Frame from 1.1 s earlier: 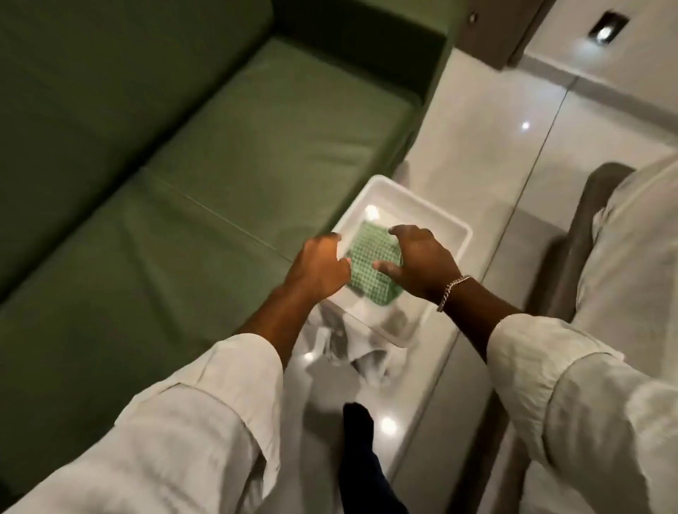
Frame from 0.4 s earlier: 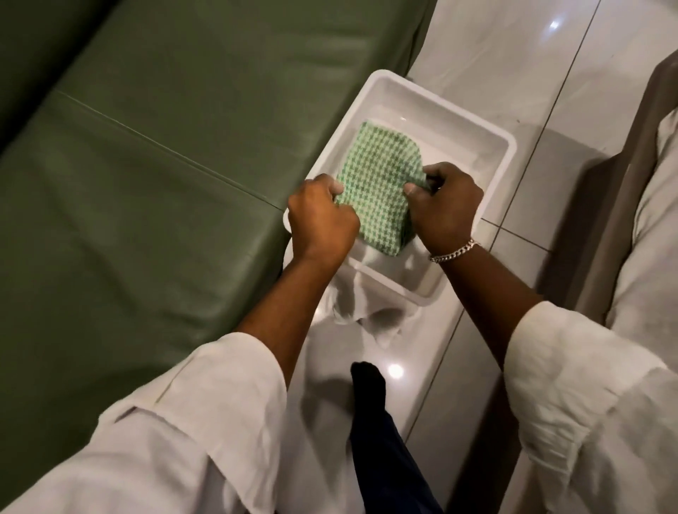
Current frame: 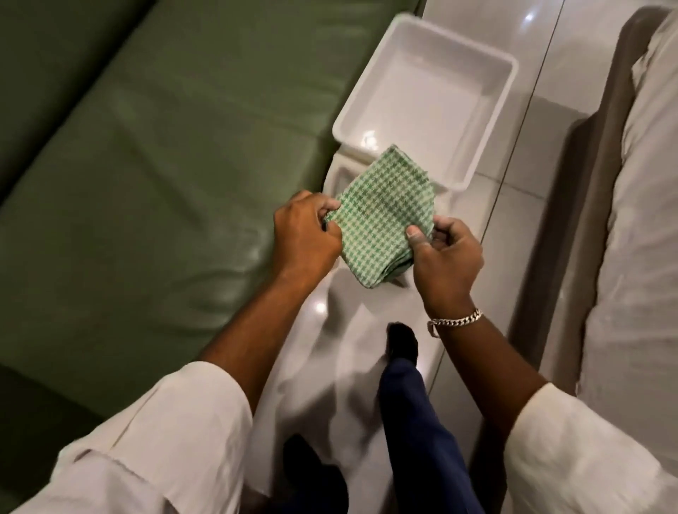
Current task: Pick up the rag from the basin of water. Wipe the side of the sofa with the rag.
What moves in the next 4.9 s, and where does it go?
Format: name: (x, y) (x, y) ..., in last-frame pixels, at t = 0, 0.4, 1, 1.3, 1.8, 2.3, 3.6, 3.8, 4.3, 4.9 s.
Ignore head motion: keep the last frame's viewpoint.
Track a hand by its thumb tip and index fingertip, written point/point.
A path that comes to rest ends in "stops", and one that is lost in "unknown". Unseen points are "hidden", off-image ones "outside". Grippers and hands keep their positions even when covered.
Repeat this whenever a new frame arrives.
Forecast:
green checkered rag: (381, 216) (302, 370) (257, 369) (248, 364) (255, 362) (258, 353) (280, 314) (276, 331) (287, 306) (301, 272)
left hand: (328, 221)/(337, 203) (265, 381)/(271, 365) (246, 407)/(244, 395) (226, 391)/(234, 356) (251, 374)/(240, 331) (250, 373)/(241, 328) (273, 337)/(275, 301) (272, 332)/(275, 295) (277, 311)/(282, 279) (267, 320)/(275, 283)
right hand: (411, 227)/(424, 221) (323, 378)/(329, 374) (246, 370)/(253, 357) (259, 352)/(269, 348) (260, 353)/(270, 343) (245, 352)/(264, 333) (271, 306)/(287, 292) (269, 329)/(283, 313) (276, 301)/(294, 285) (292, 268)/(306, 252)

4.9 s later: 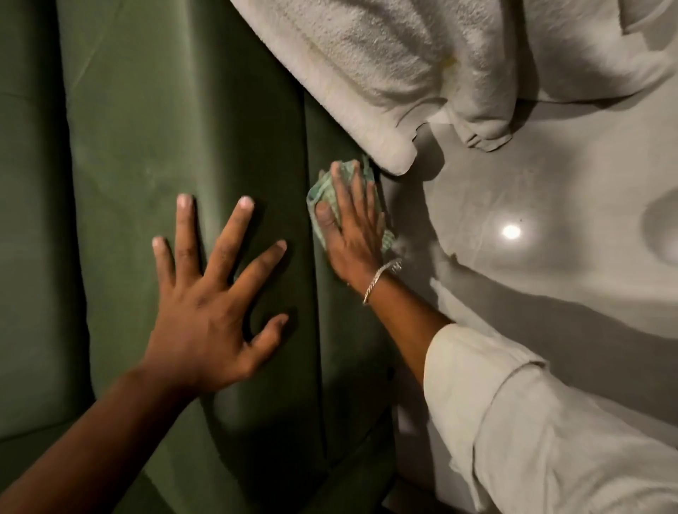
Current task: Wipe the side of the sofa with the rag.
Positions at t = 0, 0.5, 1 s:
green checkered rag: (346, 203) (350, 211) (357, 236)
left hand: (288, 313)/(275, 246) (293, 317)/(282, 256) (298, 317)/(286, 257)
right hand: (322, 205)/(337, 167) (328, 214)/(349, 180) (347, 216)/(363, 197)

